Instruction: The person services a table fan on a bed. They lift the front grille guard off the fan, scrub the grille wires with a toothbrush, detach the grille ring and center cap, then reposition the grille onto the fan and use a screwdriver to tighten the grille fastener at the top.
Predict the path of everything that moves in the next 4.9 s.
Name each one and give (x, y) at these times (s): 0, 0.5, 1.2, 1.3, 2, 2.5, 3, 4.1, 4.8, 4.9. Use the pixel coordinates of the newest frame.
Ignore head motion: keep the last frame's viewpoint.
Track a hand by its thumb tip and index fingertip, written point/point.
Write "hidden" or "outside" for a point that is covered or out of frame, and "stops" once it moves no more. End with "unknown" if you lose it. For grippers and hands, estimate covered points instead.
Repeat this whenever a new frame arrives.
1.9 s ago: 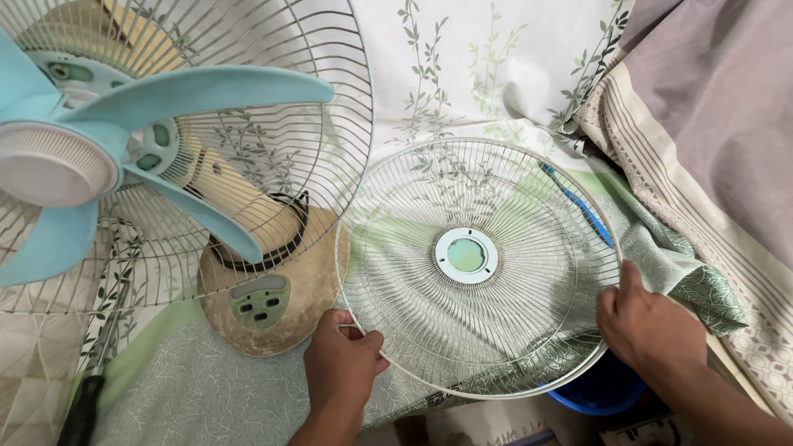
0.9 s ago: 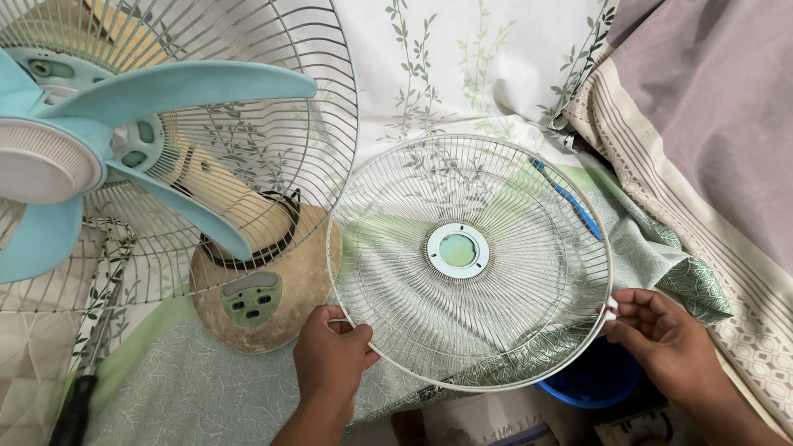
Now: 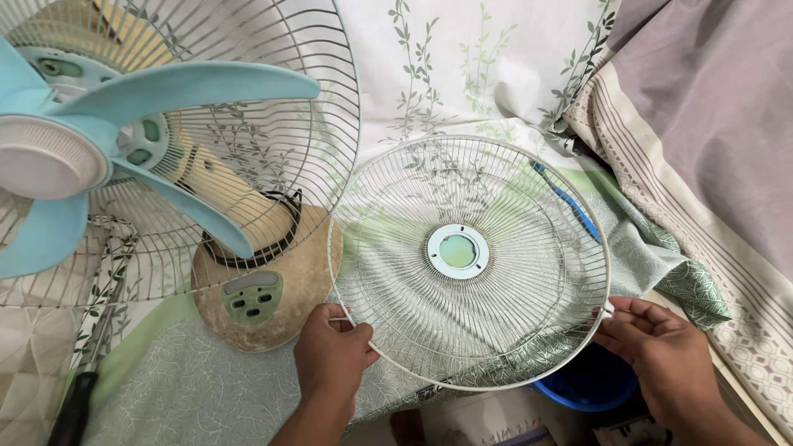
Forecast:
left hand: (369, 325)/(353, 315) (369, 324)/(353, 313) (372, 319)/(351, 309) (375, 320)/(350, 309) (377, 329)/(333, 292) (579, 340)/(571, 329) (596, 325)/(590, 325) (575, 338)/(578, 341) (568, 341)/(569, 340) (569, 339)/(570, 338)
right hand: (613, 317)/(608, 304) (604, 329)/(605, 306) (611, 318)/(607, 307) (613, 317)/(608, 305) (615, 312)/(612, 300) (600, 316)/(602, 305) (594, 324)/(594, 313) (610, 318)/(606, 315) (597, 317)/(587, 314) (598, 318)/(590, 313)

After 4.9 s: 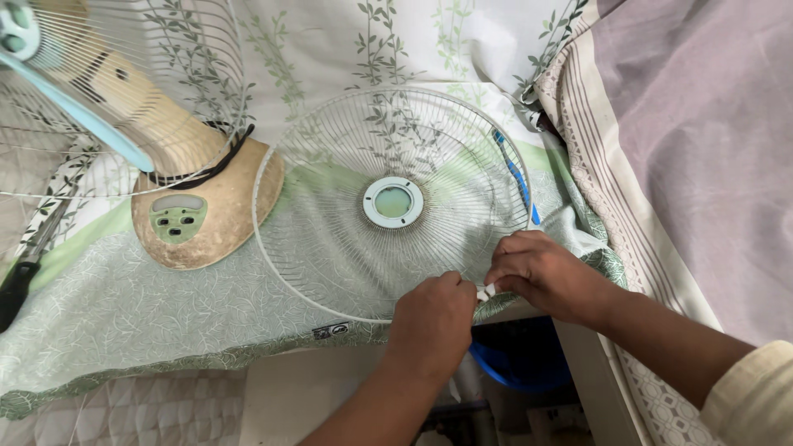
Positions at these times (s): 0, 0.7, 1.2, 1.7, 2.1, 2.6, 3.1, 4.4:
white wire front fan grille with green center cap: (393, 203) (379, 208) (366, 214) (354, 218) (346, 196) (351, 196) (349, 187) (353, 151)
left hand: (464, 305)/(466, 305) (443, 295)/(436, 277) (416, 304)/(421, 286) (390, 297)/(395, 282) (392, 261)/(389, 243) (383, 235)/(374, 210) (391, 174)/(369, 138) (396, 70)/(372, 61)
right hand: (497, 290)/(490, 284) (473, 283)/(471, 277) (462, 275)/(463, 268) (443, 268)/(439, 261) (443, 231)/(439, 223) (432, 199)/(425, 198) (442, 140)/(434, 142) (434, 53)/(426, 64)

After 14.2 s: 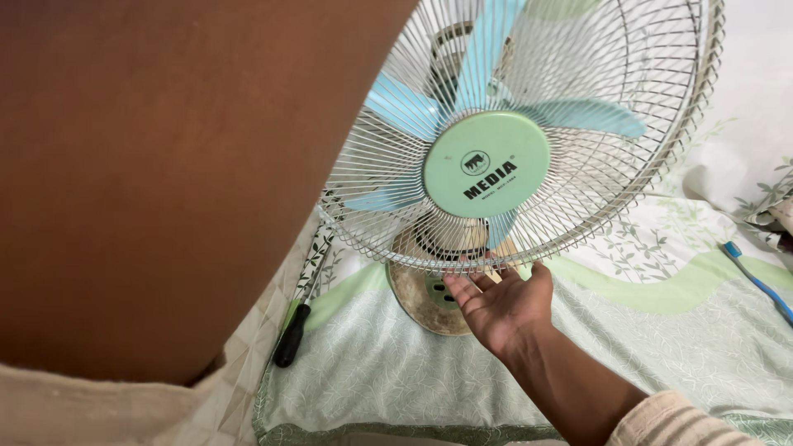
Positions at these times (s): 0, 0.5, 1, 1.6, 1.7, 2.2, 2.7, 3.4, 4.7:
white wire front fan grille with green center cap: (489, 142) (488, 145) (465, 154) (479, 144) (477, 143) (480, 144) (483, 142) (487, 138) (488, 135)
right hand: (537, 264)/(496, 265) (540, 262)/(490, 259) (639, 183)/(604, 184) (689, 97)/(672, 93) (693, 101)/(674, 95) (695, 97)/(656, 95) (605, 240)/(525, 238) (612, 237)/(521, 230) (606, 238)/(522, 233)

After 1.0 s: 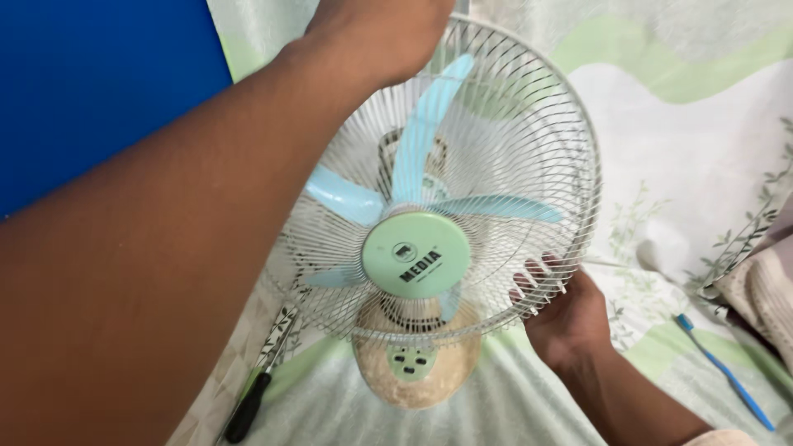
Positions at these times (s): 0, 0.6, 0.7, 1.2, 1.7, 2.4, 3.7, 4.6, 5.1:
white wire front fan grille with green center cap: (421, 229) (421, 227) (420, 226) (425, 226) (428, 225) (431, 221) (432, 219) (439, 219) (444, 221)
right hand: (575, 262)/(546, 261) (600, 192)/(589, 187) (605, 196)/(591, 189) (607, 192)/(578, 188) (545, 315)/(479, 310) stops

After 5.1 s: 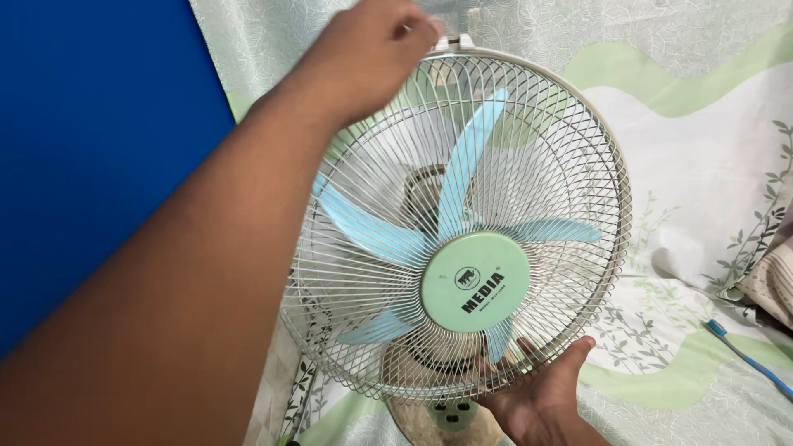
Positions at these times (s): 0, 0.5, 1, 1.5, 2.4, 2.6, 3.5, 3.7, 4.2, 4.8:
left hand: (428, 23)/(414, 21) (247, 261)/(268, 257) (256, 260)/(267, 251) (258, 264)/(265, 253) (254, 272)/(265, 261) (254, 269)/(264, 259) (244, 252)/(281, 240) (260, 247)/(288, 244) (304, 247)/(296, 242) (302, 247)/(295, 243)
right hand: (595, 343)/(514, 340) (592, 341)/(510, 338) (592, 339)/(511, 332) (582, 338)/(515, 339) (587, 312)/(564, 297) (594, 313)/(571, 297) (594, 313)/(560, 288) (596, 315)/(558, 291) (600, 302)/(550, 282) (606, 279)/(569, 261)

